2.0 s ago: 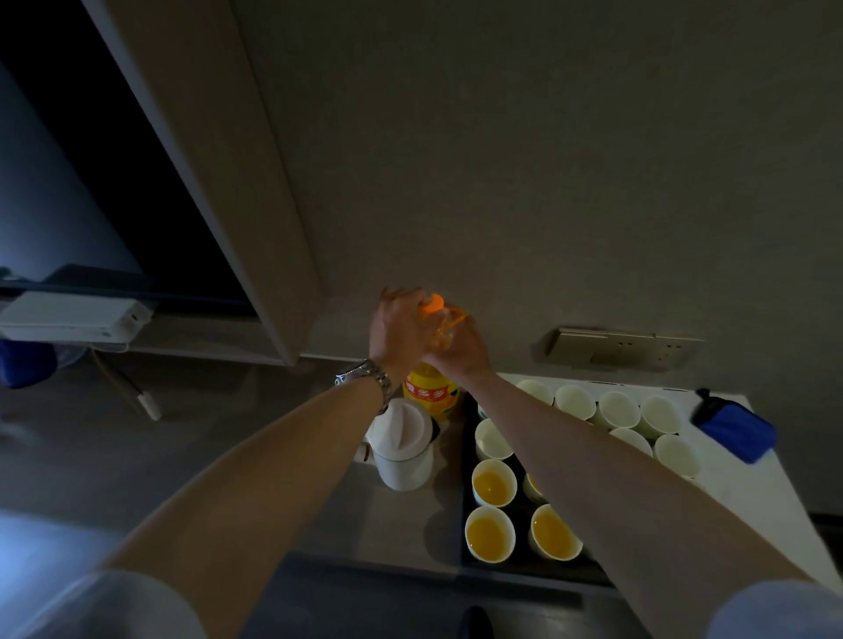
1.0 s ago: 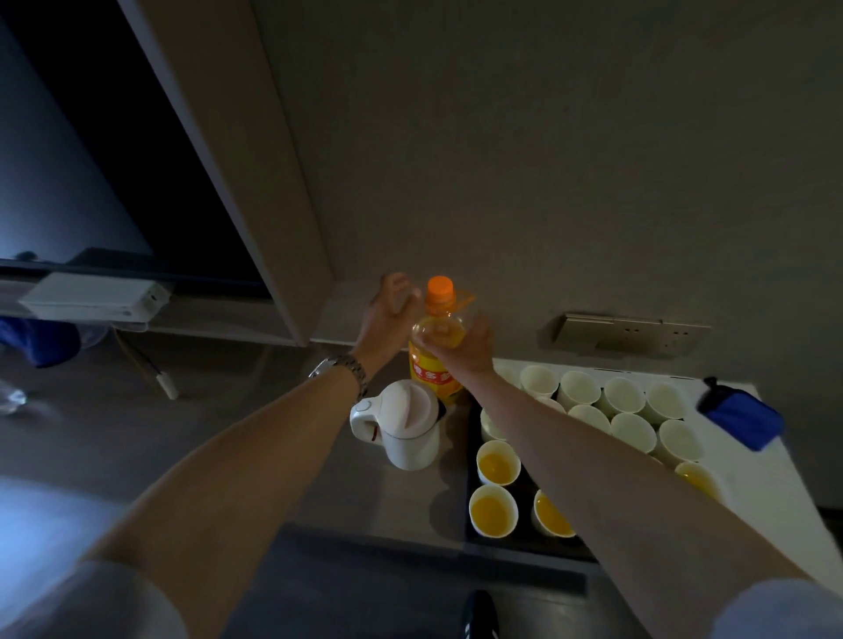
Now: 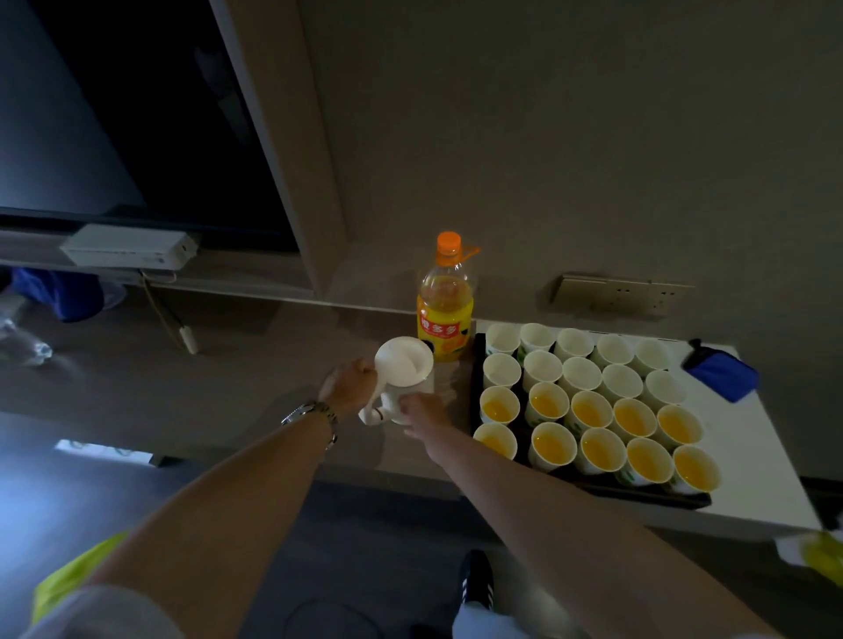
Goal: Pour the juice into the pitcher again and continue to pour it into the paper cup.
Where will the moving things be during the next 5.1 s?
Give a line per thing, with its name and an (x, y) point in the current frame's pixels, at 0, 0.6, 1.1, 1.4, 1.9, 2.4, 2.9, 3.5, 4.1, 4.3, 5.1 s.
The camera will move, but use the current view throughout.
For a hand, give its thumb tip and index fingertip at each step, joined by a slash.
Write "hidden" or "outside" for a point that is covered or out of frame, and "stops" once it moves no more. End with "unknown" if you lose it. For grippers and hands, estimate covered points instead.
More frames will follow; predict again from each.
white lidded pitcher: (403, 378) (419, 384) (423, 387) (421, 384) (426, 365) (519, 331) (607, 329) (610, 336) (604, 342) stops
left hand: (366, 369)/(371, 377) (400, 400)/(404, 402) (432, 416)/(413, 363) (434, 412)/(415, 357) (440, 390)/(404, 344) (535, 358)/(482, 297) (629, 360)/(562, 324) (627, 358)/(582, 337) (621, 369)/(578, 349) stops
right hand: (404, 403)/(404, 405) (386, 401)/(401, 406) (419, 419)/(429, 414) (421, 418)/(429, 400) (441, 397)/(439, 392) (536, 362)/(552, 362) (633, 359)/(652, 349) (644, 348)/(649, 336) (642, 352)/(653, 339) (643, 352)/(658, 338) (650, 357)/(660, 342)

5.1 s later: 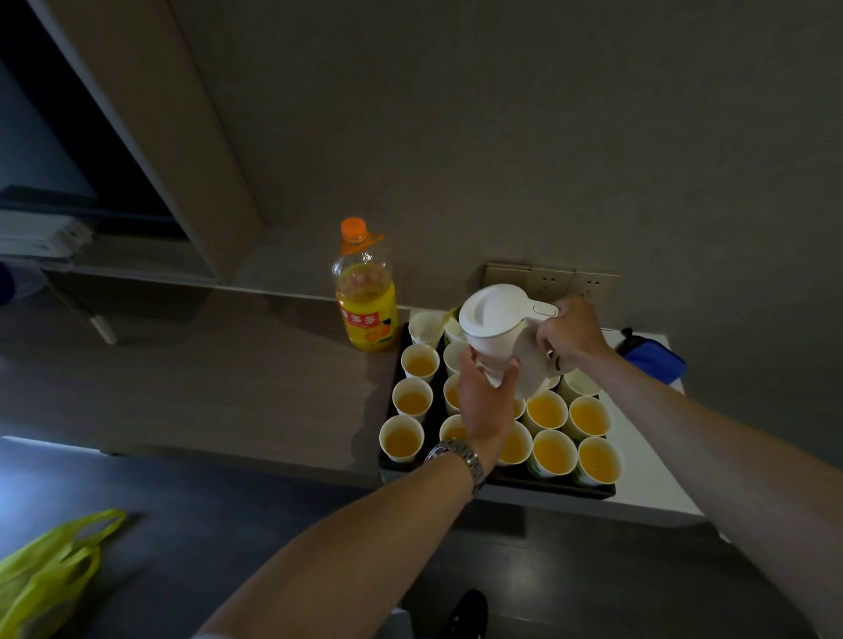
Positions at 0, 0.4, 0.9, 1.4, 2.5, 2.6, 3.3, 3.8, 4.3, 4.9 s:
white lidded pitcher: (503, 337) (509, 323) (527, 326) (545, 339) (545, 350) (545, 350) (547, 350) (557, 339) (574, 349) (585, 362)
left hand: (516, 361)/(482, 341) (519, 348)/(487, 324) (536, 347)/(503, 325) (552, 357)/(519, 341) (548, 367)/(519, 355) (548, 368)/(519, 355) (550, 366)/(520, 354) (560, 358)/(528, 338) (578, 368)/(546, 348) (584, 375)/(552, 359)
right hand: (547, 349)/(554, 335) (554, 341)/(558, 328) (572, 343)/(578, 329) (588, 350)/(601, 332) (582, 355)/(593, 340) (581, 355)/(590, 341) (586, 360)/(603, 340) (600, 355)/(606, 339) (619, 364)/(632, 348) (620, 365)/(634, 357)

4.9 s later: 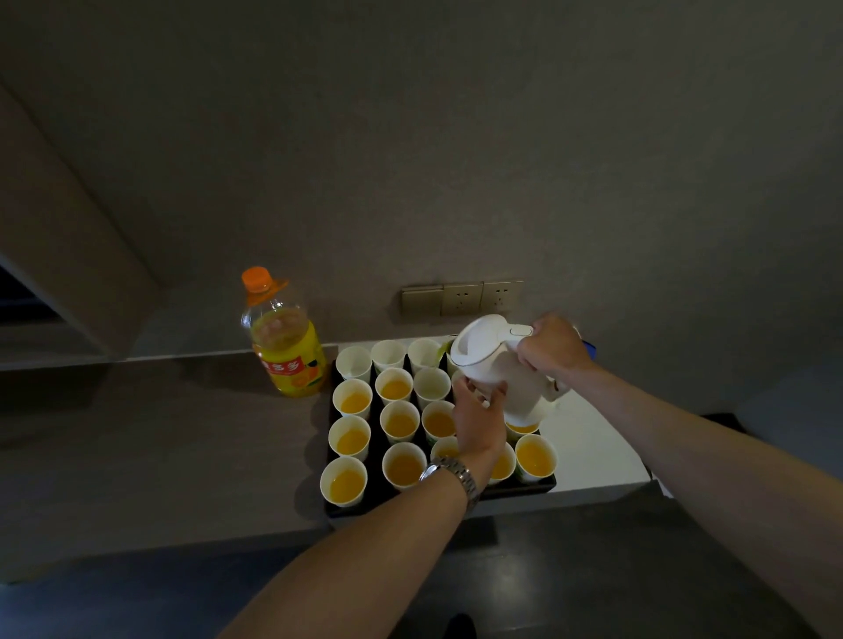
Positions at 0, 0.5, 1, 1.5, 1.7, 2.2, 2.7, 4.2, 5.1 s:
white lidded pitcher: (501, 368) (503, 369) (507, 370) (507, 371) (507, 368) (511, 357) (534, 360) (555, 376) (557, 378)
left hand: (503, 380)/(474, 370) (505, 381)/(474, 371) (508, 383)/(478, 374) (509, 386)/(478, 378) (515, 379)/(477, 372) (516, 376)/(489, 367) (539, 378)/(509, 370) (556, 393)/(520, 388) (556, 392)/(523, 389)
right hand: (529, 365)/(539, 355) (529, 363)/(536, 353) (536, 363)/(541, 351) (536, 363)/(543, 350) (539, 365)/(545, 352) (548, 364)/(553, 352) (570, 365)/(572, 354) (566, 362)/(581, 361) (573, 363)/(588, 357)

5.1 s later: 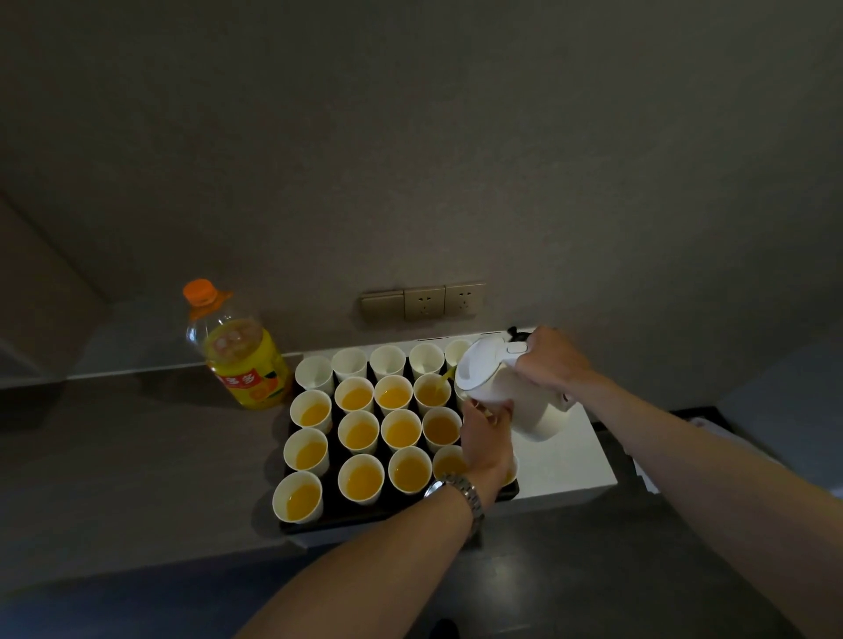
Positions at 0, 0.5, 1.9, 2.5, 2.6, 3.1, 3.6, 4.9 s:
white lidded pitcher: (510, 385) (502, 370) (546, 392) (551, 398) (551, 398) (549, 396) (543, 389) (524, 355)
left hand: (510, 399)/(480, 396) (508, 388)/(477, 377) (540, 406)/(519, 396) (541, 410)/(521, 404) (541, 412)/(521, 405) (540, 408)/(520, 403) (537, 405)/(515, 393) (520, 371)/(499, 362)
right hand: (523, 370)/(538, 364) (540, 374)/(544, 363) (565, 374)/(578, 368) (551, 370)/(566, 372) (551, 372)/(567, 374) (547, 369)/(564, 372) (564, 379)/(573, 374) (547, 349)/(554, 344)

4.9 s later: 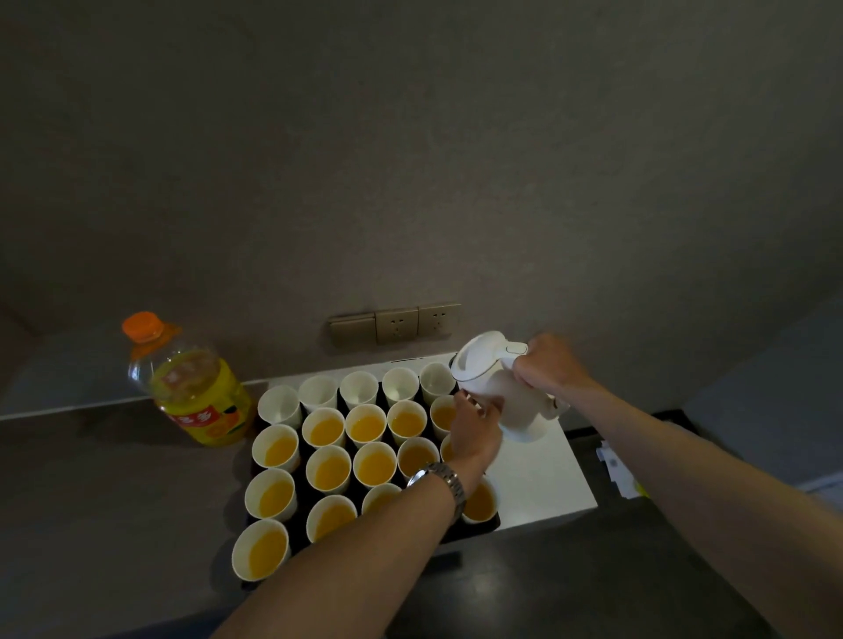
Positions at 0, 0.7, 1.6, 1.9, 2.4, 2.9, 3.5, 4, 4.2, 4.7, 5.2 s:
white lidded pitcher: (502, 383) (508, 385) (508, 385) (505, 380) (490, 373) (476, 365) (472, 368) (475, 371) (475, 372) (471, 375) (454, 362)
left hand: (498, 399)/(476, 388) (501, 396)/(484, 396) (503, 397)/(486, 398) (502, 396)/(483, 392) (490, 396)/(466, 384) (477, 384)/(451, 378) (476, 381)/(452, 383) (476, 380)/(453, 387) (475, 381)/(452, 387) (474, 378)/(451, 388) (454, 379)/(430, 375)
right hand: (526, 380)/(533, 374) (512, 364)/(520, 364) (511, 364)/(518, 365) (516, 370)/(525, 366) (518, 376)/(523, 365) (503, 365)/(504, 351) (470, 348)/(479, 345) (470, 346)/(477, 342) (469, 346)/(477, 341) (466, 347)/(475, 343) (462, 344)/(473, 345)

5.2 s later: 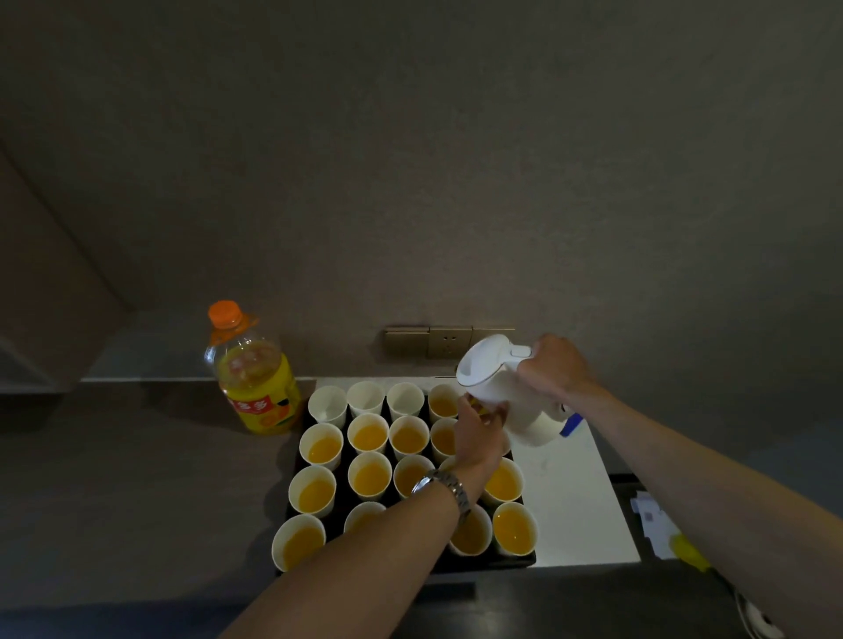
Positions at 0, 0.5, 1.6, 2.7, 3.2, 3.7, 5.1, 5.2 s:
white lidded pitcher: (510, 387) (483, 378) (469, 386) (473, 390) (464, 384) (437, 370) (421, 379) (422, 380)
left hand: (506, 404)/(480, 397) (481, 394)/(453, 384) (467, 398)/(448, 400) (469, 405)/(448, 406) (464, 394)/(443, 395) (437, 386)/(415, 382) (418, 393)/(403, 402) (417, 399)/(404, 400)
right hand: (523, 370)/(534, 373) (499, 367)/(507, 366) (462, 361)/(477, 365) (462, 363)/(474, 367) (459, 361)/(472, 364) (443, 348)/(454, 352) (402, 353)/(416, 347) (403, 352)/(416, 347)

